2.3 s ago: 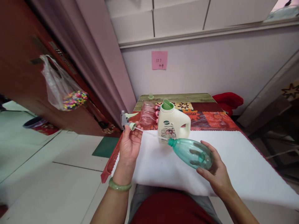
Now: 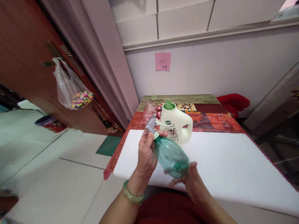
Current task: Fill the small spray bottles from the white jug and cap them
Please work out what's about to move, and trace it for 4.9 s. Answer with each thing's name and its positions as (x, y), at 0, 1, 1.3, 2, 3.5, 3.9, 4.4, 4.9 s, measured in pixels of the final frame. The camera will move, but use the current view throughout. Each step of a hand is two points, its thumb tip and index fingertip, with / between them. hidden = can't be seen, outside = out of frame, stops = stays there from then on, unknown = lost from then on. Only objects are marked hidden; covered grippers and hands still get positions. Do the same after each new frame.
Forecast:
green translucent spray bottle: (172, 157) (139, 140) (146, 131) (146, 123) hidden (150, 115) stops
grey and pale green spray head with tube: (153, 126) (152, 137) (158, 131) (157, 126) hidden hidden (159, 120) (159, 120)
white jug with green spout: (175, 124) (175, 124) (175, 124) (175, 124) (165, 121) (158, 132) (136, 125) (134, 124)
left hand: (154, 132)/(157, 133) (133, 146)/(140, 136) (141, 136)/(149, 125) (142, 128)/(149, 117) (190, 136)/(182, 127) (157, 140)/(150, 137) (130, 128)/(123, 125) (128, 129)/(117, 122)
right hand: (190, 159)/(171, 153) (171, 162)/(171, 154) (173, 161)/(173, 156) (172, 160)/(172, 158) (182, 133)/(182, 129) (170, 163)/(167, 157) (204, 154)/(203, 151) (206, 149)/(209, 142)

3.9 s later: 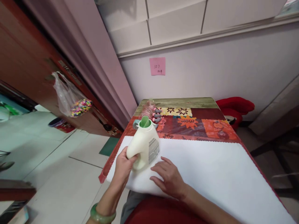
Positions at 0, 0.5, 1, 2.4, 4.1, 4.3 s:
white jug with green spout: (144, 144) (127, 135) stops
left hand: (140, 154)/(136, 149) (119, 139)/(114, 135) (119, 139)/(109, 131) (166, 159)/(164, 145) unknown
right hand: (151, 178)/(149, 171) (191, 167)/(192, 162) (194, 160)/(200, 153) (207, 130)/(216, 124) (161, 141)/(159, 125) (167, 135)/(162, 124)

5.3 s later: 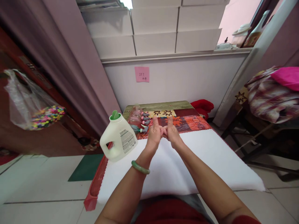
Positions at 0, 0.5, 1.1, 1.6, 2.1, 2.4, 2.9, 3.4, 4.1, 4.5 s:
green translucent spray bottle: (135, 129) (135, 129) (135, 129) (134, 127) (165, 128) (170, 132) (172, 132) (176, 140) (173, 135) (173, 138)
grey and pale green spray head with tube: (144, 129) (144, 129) (144, 129) (147, 127) (155, 117) (165, 124) (177, 119) (185, 128) stops
left hand: (154, 116)/(160, 136) (165, 133)/(164, 146) (148, 130)/(145, 125) (145, 128)/(147, 127) (163, 122)/(160, 120) (171, 129)/(166, 126) (173, 142)/(164, 128) (177, 152)/(170, 137) (174, 144)/(166, 132) (162, 131)/(168, 142)
right hand: (171, 115)/(167, 136) (165, 129)/(168, 140) (171, 133)/(172, 138) (171, 133)/(172, 138) (172, 130)/(172, 128) (165, 138)/(168, 127) (169, 134)/(171, 129) (181, 126)/(182, 135) (187, 124)/(182, 131) (186, 124)/(182, 132)

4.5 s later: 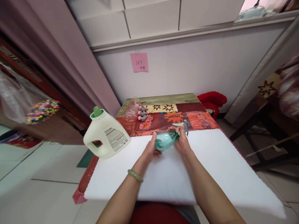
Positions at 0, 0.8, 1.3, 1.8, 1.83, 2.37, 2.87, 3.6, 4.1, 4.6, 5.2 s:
green translucent spray bottle: (165, 141) (163, 138) (163, 138) (160, 144) (159, 143) (157, 129) (158, 124) (158, 123) (159, 121) (161, 122) (161, 125)
grey and pale green spray head with tube: (183, 127) (177, 124) (174, 122) (196, 120) (198, 120) (193, 120) (189, 119) (189, 121) (191, 126) (192, 126) (193, 128)
left hand: (154, 131)/(162, 143) (163, 143)/(160, 133) (168, 149)/(159, 133) (159, 147)/(157, 140) (157, 146)/(156, 138) (164, 134)/(153, 123) (164, 129)/(154, 119) (160, 131)/(148, 121) (163, 126)/(155, 117) (165, 128)/(157, 118) (122, 152)/(108, 144)
right hand: (183, 125)/(178, 133) (174, 127)/(172, 127) (174, 128)/(174, 128) (196, 120)/(193, 120) (199, 120)/(195, 120) (195, 119)/(190, 123) (192, 119)/(188, 123) (190, 122)/(193, 125) (194, 128)/(197, 129) (197, 125)/(201, 126) (203, 124)/(212, 119)

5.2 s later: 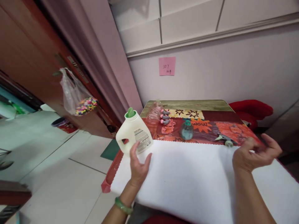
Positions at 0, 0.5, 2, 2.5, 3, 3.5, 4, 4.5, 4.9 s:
white jug with green spout: (134, 134) (137, 135) (136, 138) (143, 135) (147, 131) (150, 128) (142, 130) stops
left hand: (149, 153)/(138, 143) (130, 148)/(121, 144) (127, 150)/(125, 147) (128, 144)/(121, 141) (131, 137)/(133, 131) unknown
right hand: (249, 139)/(264, 134) (144, 133)/(151, 118) (127, 134)/(137, 120) (150, 123)/(157, 117) (167, 117)/(170, 113) (174, 115)/(173, 113) (176, 115)/(174, 115) (179, 115)/(177, 115) (180, 116)/(177, 116)

